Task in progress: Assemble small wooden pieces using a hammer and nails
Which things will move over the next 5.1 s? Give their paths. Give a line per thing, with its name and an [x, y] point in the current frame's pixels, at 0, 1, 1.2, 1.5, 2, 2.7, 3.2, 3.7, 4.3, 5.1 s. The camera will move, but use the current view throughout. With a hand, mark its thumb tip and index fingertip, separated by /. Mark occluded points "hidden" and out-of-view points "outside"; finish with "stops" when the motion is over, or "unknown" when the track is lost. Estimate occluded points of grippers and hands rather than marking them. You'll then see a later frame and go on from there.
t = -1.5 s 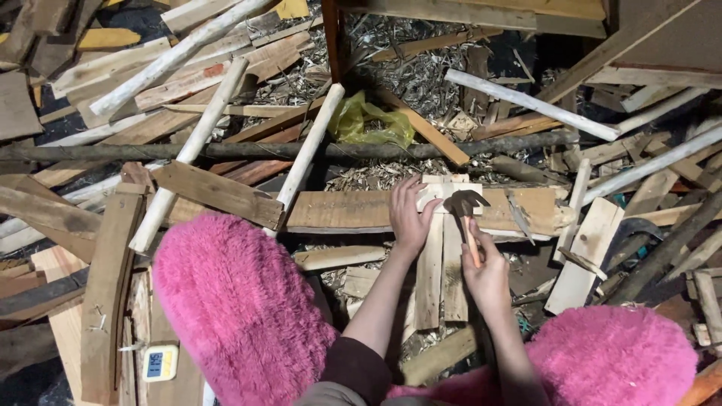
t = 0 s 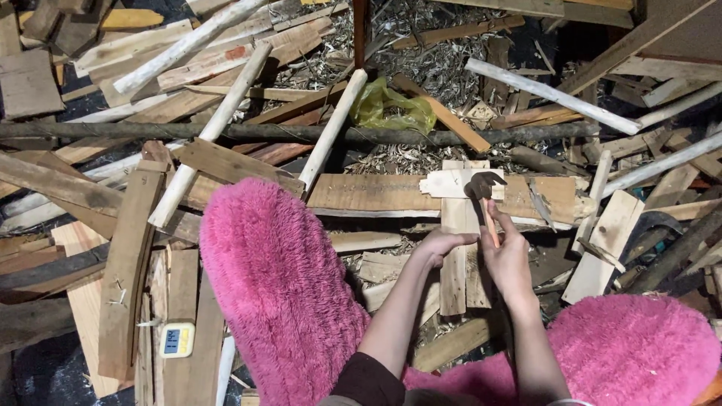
claw hammer with orange and black handle: [492, 231] [487, 224] [492, 219] [492, 223] [491, 217] [496, 228] [488, 236] [511, 240] [515, 233] [500, 219]
left hand: [472, 241]/[456, 235] [483, 239]/[458, 236] [479, 241]/[456, 238] [482, 240]/[458, 238] [482, 240]/[461, 235] [484, 236]/[460, 236] [475, 239]/[456, 236] [489, 236]/[458, 237] stops
right hand: [485, 229]/[488, 205] [481, 224]/[480, 204] [484, 221]/[484, 199] [488, 223]/[488, 199] [485, 212]/[484, 196] [492, 214]/[496, 194] [478, 212]/[481, 190] [513, 207]/[525, 181] [500, 207]/[509, 188] [491, 214]/[492, 191]

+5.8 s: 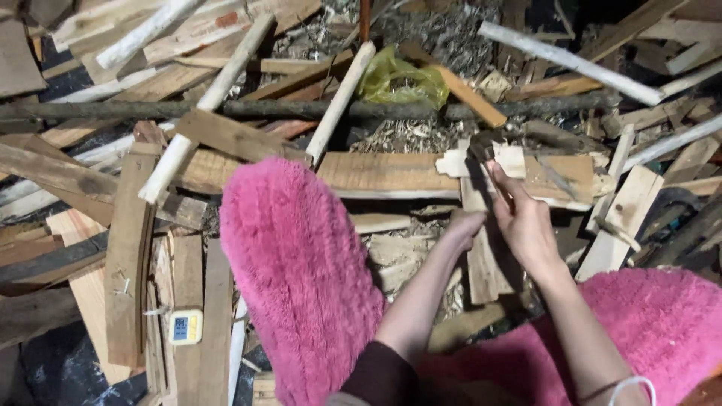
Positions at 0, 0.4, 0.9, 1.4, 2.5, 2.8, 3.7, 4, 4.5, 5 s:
claw hammer with orange and black handle: [504, 203] [508, 203] [605, 230] [559, 255] stops
wooden slats with pale crosspiece: [485, 212] [484, 211] [478, 214] [474, 220] [468, 222] stops
left hand: [497, 222]/[475, 215] [494, 219]/[472, 216] [489, 227]/[474, 228] [483, 237]/[464, 225] [472, 249]/[460, 223] [471, 251]/[460, 225] [465, 251]/[456, 225] [464, 240]/[451, 225] [452, 223]/[448, 225] [478, 226]/[453, 222]
right hand: [495, 196]/[491, 171] [499, 199]/[499, 187] [608, 211]/[627, 191] [545, 231]/[555, 228] [475, 217]/[480, 212] [475, 215]/[483, 213] [469, 220]/[478, 216] [468, 217]/[476, 216] [462, 221]/[470, 219] [460, 224]/[467, 221]

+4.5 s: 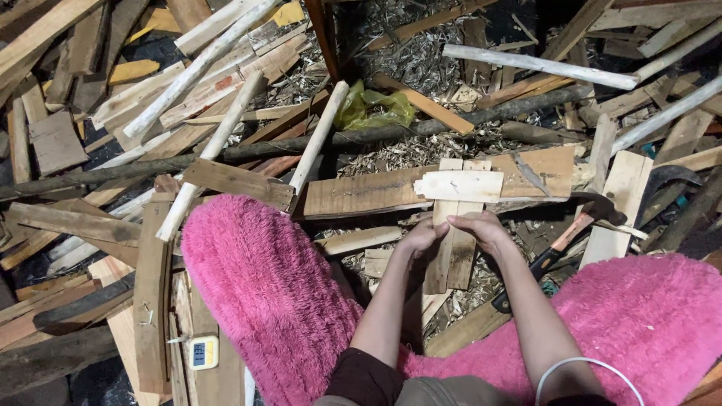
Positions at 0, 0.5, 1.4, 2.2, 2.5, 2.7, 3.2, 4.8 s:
wooden slats with pale crosspiece: [456, 221] [453, 221] [425, 195] [422, 184] stops
left hand: [447, 223]/[446, 226] [458, 220]/[441, 221] [440, 235]/[434, 169] [398, 217]/[420, 158] [405, 217]/[420, 162] [410, 220]/[424, 162] [444, 212]/[434, 160] [440, 215]/[440, 161]
right hand: [451, 219]/[461, 217] [450, 223]/[458, 219] [439, 194]/[434, 197] [414, 231]/[419, 236] [478, 217]/[494, 205] [482, 213]/[480, 157] [472, 214]/[467, 162] [492, 222]/[492, 165]

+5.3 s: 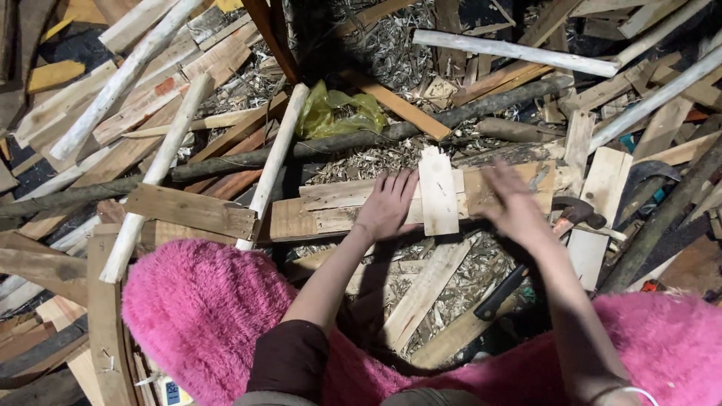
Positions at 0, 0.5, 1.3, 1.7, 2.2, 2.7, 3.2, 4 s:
claw hammer with orange and black handle: [544, 245] [541, 255] [577, 265] [489, 261] [475, 250] [473, 246] [464, 244] [478, 247]
left hand: [416, 227]/[416, 169] [431, 225]/[413, 164] [430, 230]/[417, 167] [430, 223]/[417, 168] [430, 229]/[418, 168] [424, 218]/[420, 169] stops
right hand: [478, 212]/[486, 171] [524, 262]/[526, 285] [563, 262]/[555, 240] [482, 265]/[497, 219] [473, 251]/[478, 212] [464, 245]/[470, 204] [467, 244]/[463, 203] [471, 245]/[470, 210]

